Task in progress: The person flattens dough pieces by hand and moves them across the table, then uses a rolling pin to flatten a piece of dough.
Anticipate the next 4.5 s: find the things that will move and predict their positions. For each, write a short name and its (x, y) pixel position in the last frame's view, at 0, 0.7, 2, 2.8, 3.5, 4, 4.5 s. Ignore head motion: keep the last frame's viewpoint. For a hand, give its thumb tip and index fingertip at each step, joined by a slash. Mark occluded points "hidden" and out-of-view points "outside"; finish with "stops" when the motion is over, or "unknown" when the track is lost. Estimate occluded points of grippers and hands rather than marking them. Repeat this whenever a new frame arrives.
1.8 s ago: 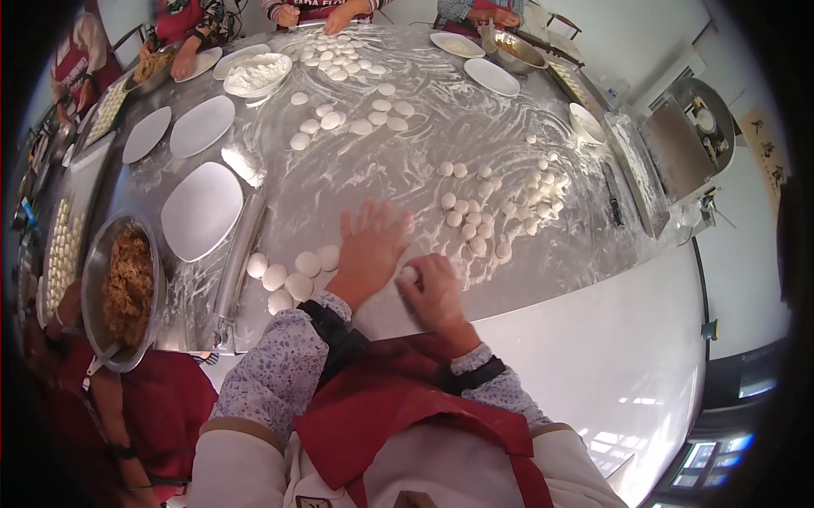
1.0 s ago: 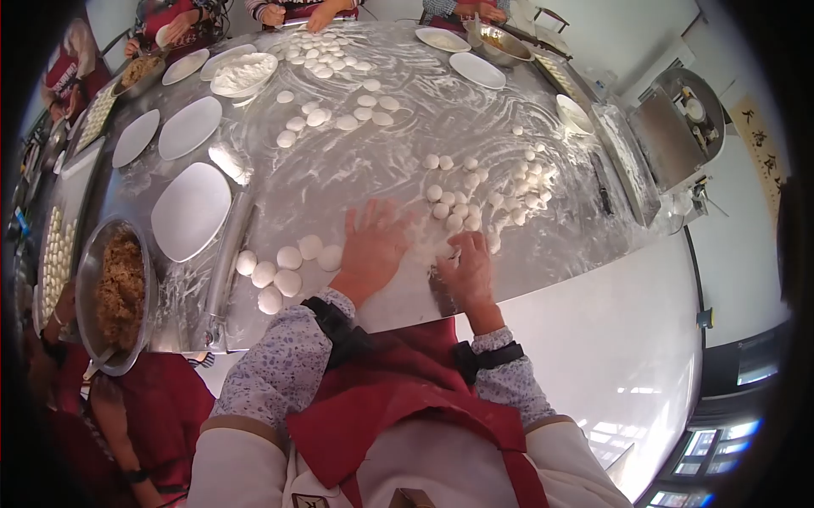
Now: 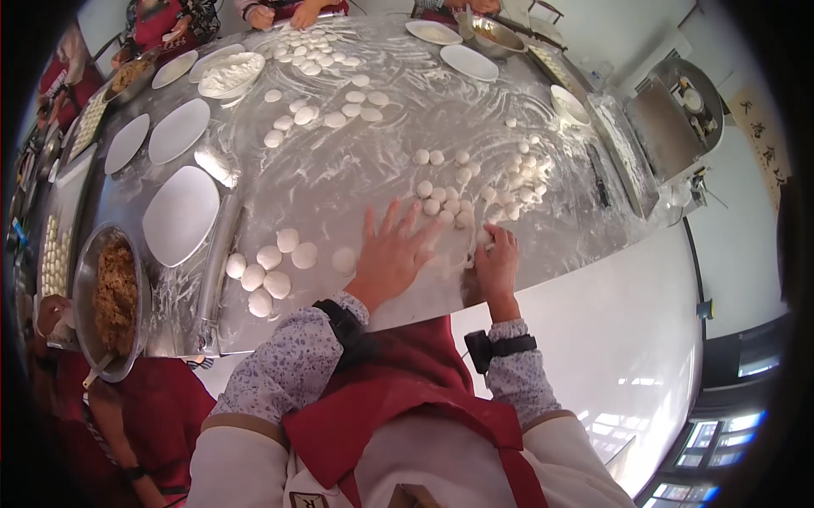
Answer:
white dough piece: (346, 273) (307, 259) stops
white dough piece: hidden hidden (387, 276) (368, 268) (351, 261) stops
white dough piece: hidden hidden hidden hidden (464, 214) (423, 273) (421, 274)
left hand: (431, 254)/(437, 219) (428, 233)/(438, 195) (385, 229)/(385, 199) (404, 238)/(410, 203) (439, 248)/(448, 210) (412, 239)/(420, 207) (412, 238)/(417, 207)
right hand: (482, 242)/(488, 223) (431, 256)/(440, 237) (377, 280)/(387, 260) (422, 254)/(433, 239) (465, 217)/(470, 202) (428, 272)/(428, 263) (431, 280)/(429, 264)

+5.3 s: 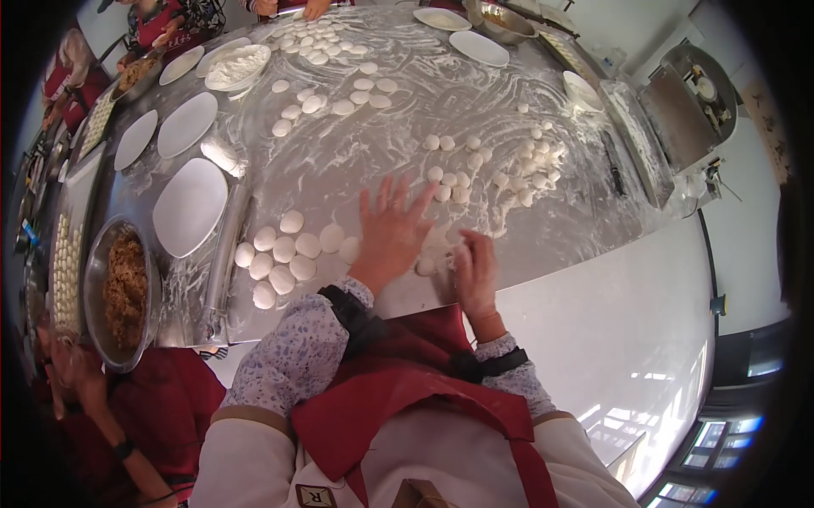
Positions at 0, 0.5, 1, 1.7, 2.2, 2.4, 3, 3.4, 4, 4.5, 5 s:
white dough piece: hidden hidden hidden hidden (446, 215) (399, 225) (316, 251) (287, 255) (244, 261) stops
white dough piece: hidden hidden hidden hidden hidden (450, 238) (399, 236) (379, 256) (372, 258) hidden hidden
white dough piece: hidden hidden hidden hidden hidden hidden hidden hidden hidden (432, 243) (374, 255)
left hand: (425, 221)/(430, 186) (466, 269)/(483, 239) (337, 245)/(319, 194) (400, 133)/(391, 100) (424, 234)/(439, 200) (391, 245)/(402, 220) (325, 239)/(326, 219) (377, 222)/(378, 186) (361, 214)/(357, 176) (414, 237)/(419, 200) (377, 218)/(375, 176)
right hand: (454, 249)/(458, 234) (498, 238)/(495, 226) (496, 239)/(489, 228) (483, 243)/(478, 239) (476, 242)/(478, 232) (466, 249)/(472, 229) (406, 242)/(408, 224) (386, 270)/(388, 242) (381, 266)/(382, 245) (432, 252)/(441, 235) (385, 255)/(393, 236)

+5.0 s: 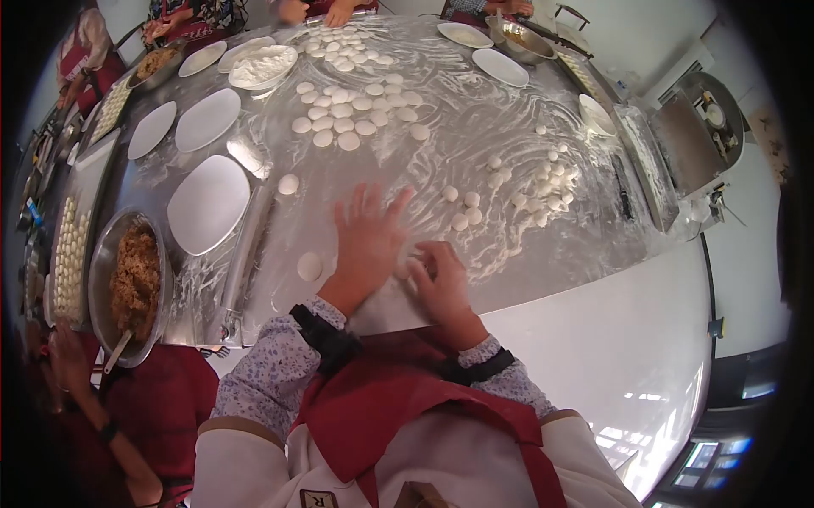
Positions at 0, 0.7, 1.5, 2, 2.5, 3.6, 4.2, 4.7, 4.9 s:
white dough piece: (402, 268) (360, 268) (314, 268) stops
white dough piece: hidden (413, 256) hidden hidden (342, 253) stops
white dough piece: hidden hidden (459, 223) (414, 267) hidden (358, 254) stops
white dough piece: hidden hidden hidden hidden hidden hidden (440, 241) (437, 263) hidden
left hand: (405, 231)/(406, 190) (388, 241)/(389, 206) (435, 248)/(440, 214) unknown
right hand: (408, 268)/(417, 250) (419, 263)/(422, 242) (459, 228)/(466, 213) (417, 277)/(420, 254) (455, 244)/(461, 223) (488, 220)/(487, 210) (442, 246)/(445, 231) (451, 257)/(446, 246) (491, 253)/(486, 240)

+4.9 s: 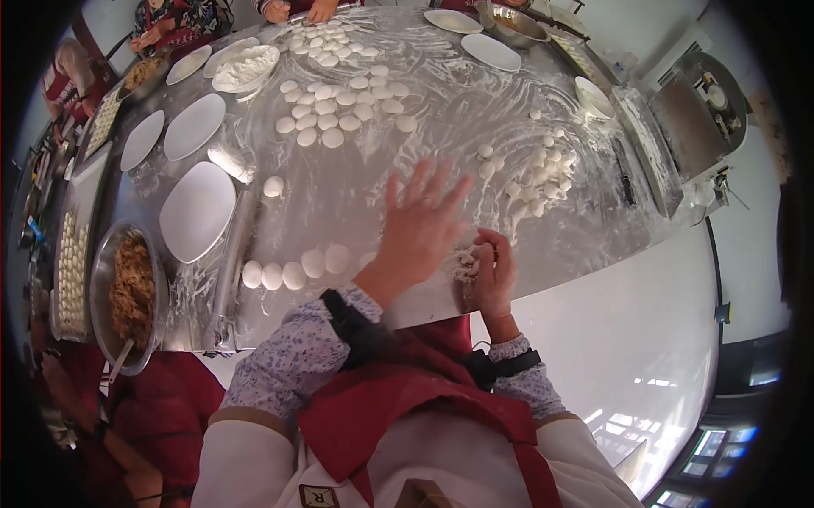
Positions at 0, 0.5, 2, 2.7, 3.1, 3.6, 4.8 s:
left hand: (462, 223)/(467, 176) (457, 241)/(463, 208) (424, 198)/(447, 174) (414, 207)/(429, 180) (414, 203)/(431, 174) (411, 199)/(428, 164) (422, 237)/(432, 200)
right hand: (482, 248)/(476, 235) (499, 251)/(497, 237) (499, 252)/(496, 240) (549, 148)/(578, 134) (518, 124)/(528, 105) (452, 201)/(441, 161) (429, 239)/(428, 210)

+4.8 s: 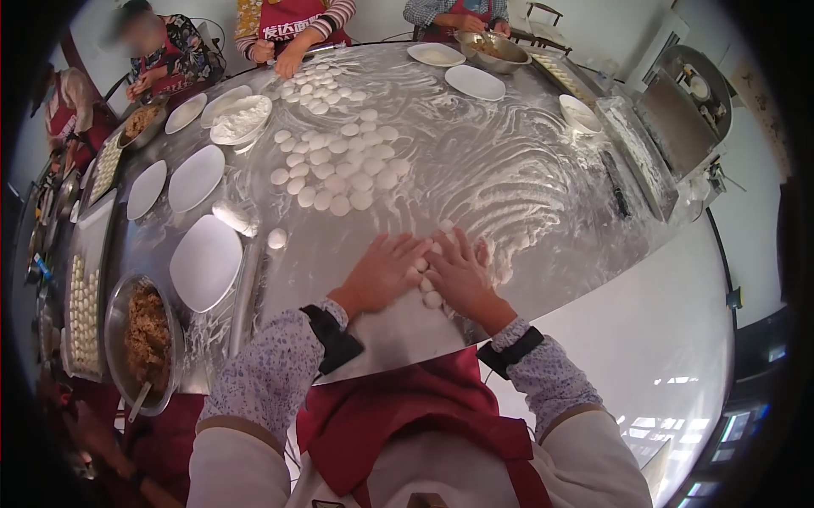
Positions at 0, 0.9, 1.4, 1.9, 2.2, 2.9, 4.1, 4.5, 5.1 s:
white dough piece: hidden (339, 338) (335, 339) (262, 347) stops
white dough piece: hidden (378, 333) (395, 337) (372, 340) (365, 338) (357, 330) hidden hidden (277, 330)
white dough piece: hidden hidden hidden hidden hidden (435, 307) (377, 324) (367, 326) hidden
left hand: (420, 279)/(426, 243) (341, 308)/(340, 300) (346, 328)/(349, 313) (337, 264)/(328, 222) (370, 283)/(368, 249) (327, 278)/(317, 251) (359, 283)/(354, 252) (357, 283)/(350, 253) (420, 297)/(421, 260)
right hand: (427, 279)/(424, 251) (396, 314)/(388, 299) (402, 324)/(396, 304) (389, 331)/(388, 309) (390, 329)/(386, 307) (374, 321)/(375, 304) (383, 327)/(384, 305) (367, 328)/(373, 309) (435, 302)/(440, 283)

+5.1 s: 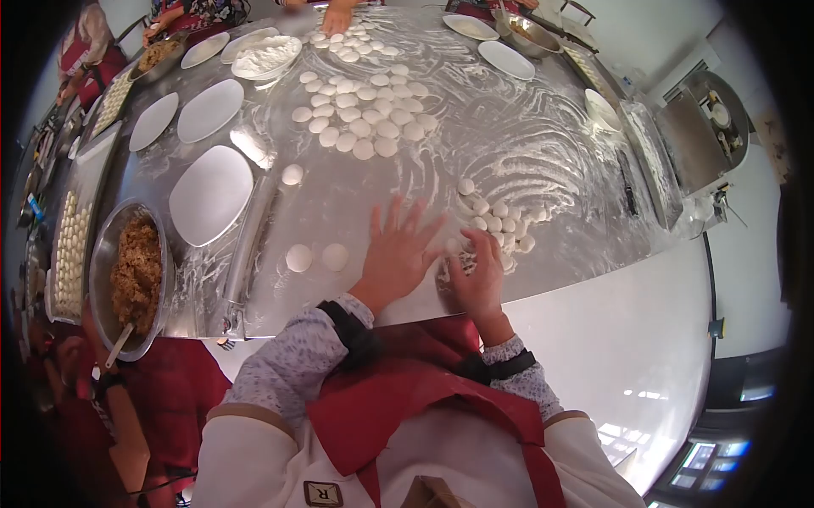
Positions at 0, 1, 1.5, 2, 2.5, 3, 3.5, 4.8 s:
white dough piece: hidden hidden (403, 266) (328, 250) stops
white dough piece: hidden hidden hidden (498, 263) (422, 263) (413, 266) hidden hidden
left hand: (440, 250)/(447, 211) (440, 244)/(448, 209) (397, 232)/(404, 198) (447, 248)/(460, 217) (401, 223)/(403, 191) (406, 221)/(409, 184) (452, 249)/(462, 214) (428, 227)/(434, 189)
right hand: (453, 259)/(462, 239) (476, 259)/(479, 240) (416, 253)/(417, 245) (495, 273)/(505, 254) (420, 277)/(428, 252) (408, 271)/(416, 253) (483, 251)/(492, 233) (422, 272)/(430, 250)

